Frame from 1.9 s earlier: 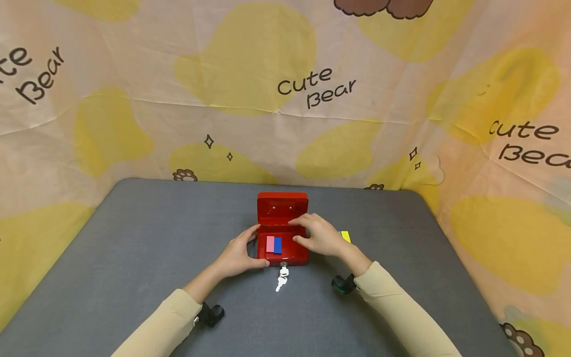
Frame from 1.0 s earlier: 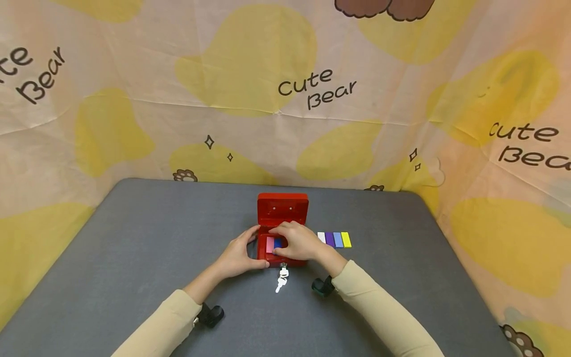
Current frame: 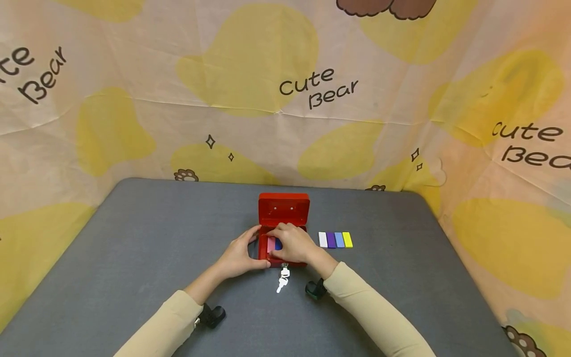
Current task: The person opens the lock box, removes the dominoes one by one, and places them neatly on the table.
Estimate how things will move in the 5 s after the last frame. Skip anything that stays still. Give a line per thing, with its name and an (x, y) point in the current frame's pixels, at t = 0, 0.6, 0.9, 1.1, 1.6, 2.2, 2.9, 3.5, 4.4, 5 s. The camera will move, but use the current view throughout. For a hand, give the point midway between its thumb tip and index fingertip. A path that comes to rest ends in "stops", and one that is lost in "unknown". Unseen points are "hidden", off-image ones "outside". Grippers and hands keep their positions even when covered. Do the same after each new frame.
pink domino: (271, 244) (271, 244) (272, 244) (272, 244) (273, 243) (285, 237) (308, 231) (329, 233) (348, 235) (354, 237)
right hand: (265, 244) (266, 244) (265, 244) (266, 244) (268, 243) (280, 239) (304, 232) (325, 234) (345, 235) (351, 236)

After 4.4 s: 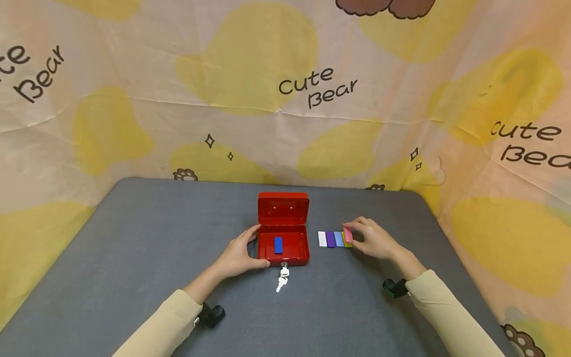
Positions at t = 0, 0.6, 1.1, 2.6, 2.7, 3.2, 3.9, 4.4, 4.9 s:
right hand: (344, 234) (350, 235) (351, 238) (338, 231) (335, 231) (319, 229) (297, 232) (286, 235) (275, 241)

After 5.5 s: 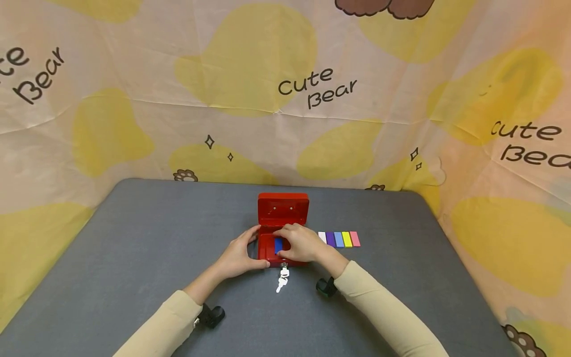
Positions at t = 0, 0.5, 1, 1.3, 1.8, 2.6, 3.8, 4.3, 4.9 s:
dark blue domino: (278, 245) (279, 244) (278, 244) (279, 245) (282, 242) (287, 237) (328, 227) (342, 226) (354, 231)

